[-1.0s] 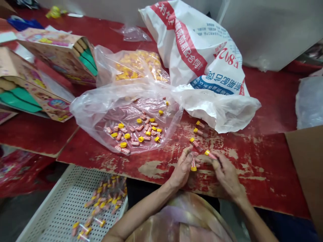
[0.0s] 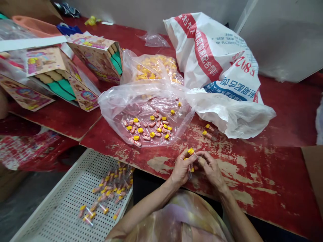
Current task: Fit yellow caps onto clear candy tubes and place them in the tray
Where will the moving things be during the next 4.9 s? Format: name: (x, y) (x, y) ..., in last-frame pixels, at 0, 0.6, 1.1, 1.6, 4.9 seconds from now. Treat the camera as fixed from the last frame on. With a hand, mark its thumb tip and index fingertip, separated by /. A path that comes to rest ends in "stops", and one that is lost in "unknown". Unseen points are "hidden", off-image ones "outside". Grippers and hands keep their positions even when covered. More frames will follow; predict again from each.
bunch of yellow-capped candy tubes: (191, 165) (188, 162) (187, 163) (170, 166) hidden
left hand: (197, 156)/(195, 154) (188, 152)/(190, 151) (191, 157)/(193, 151) (180, 162)/(182, 151) unknown
right hand: (198, 158)/(195, 156) (209, 139)/(210, 135) (210, 134)/(213, 133) (177, 167)/(181, 145) unknown

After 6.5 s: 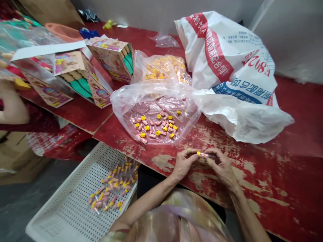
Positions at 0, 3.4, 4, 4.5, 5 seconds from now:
yellow-capped candy tube: hidden hidden hidden (193, 145) (204, 157)

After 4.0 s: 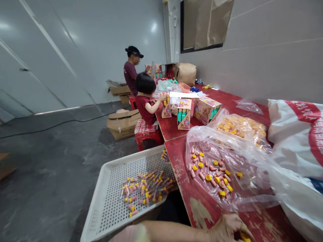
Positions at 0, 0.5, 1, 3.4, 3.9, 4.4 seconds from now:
yellow-capped candy tube: hidden (257, 233) outside hidden hidden outside
yellow-capped candy tube: hidden hidden hidden hidden (270, 238) outside
left hand: outside (256, 234)/(251, 220) outside (231, 171)/(232, 170) (269, 236)/(261, 226) outside

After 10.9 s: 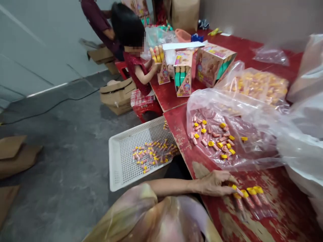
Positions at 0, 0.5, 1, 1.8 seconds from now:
yellow-capped candy tube: (238, 190) (234, 181) (252, 205) hidden
left hand: (236, 193)/(239, 185) (234, 183)/(236, 180) (248, 201)/(246, 195) (245, 207)/(246, 210)

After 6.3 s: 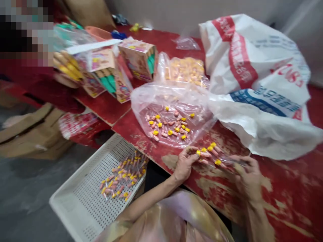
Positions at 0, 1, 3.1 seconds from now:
yellow-capped candy tube: (203, 154) (219, 172) hidden
left hand: (201, 154)/(198, 150) (210, 173)/(220, 169) (183, 121)/(184, 120)
right hand: (234, 162)/(239, 157) (221, 175)/(217, 170) unknown

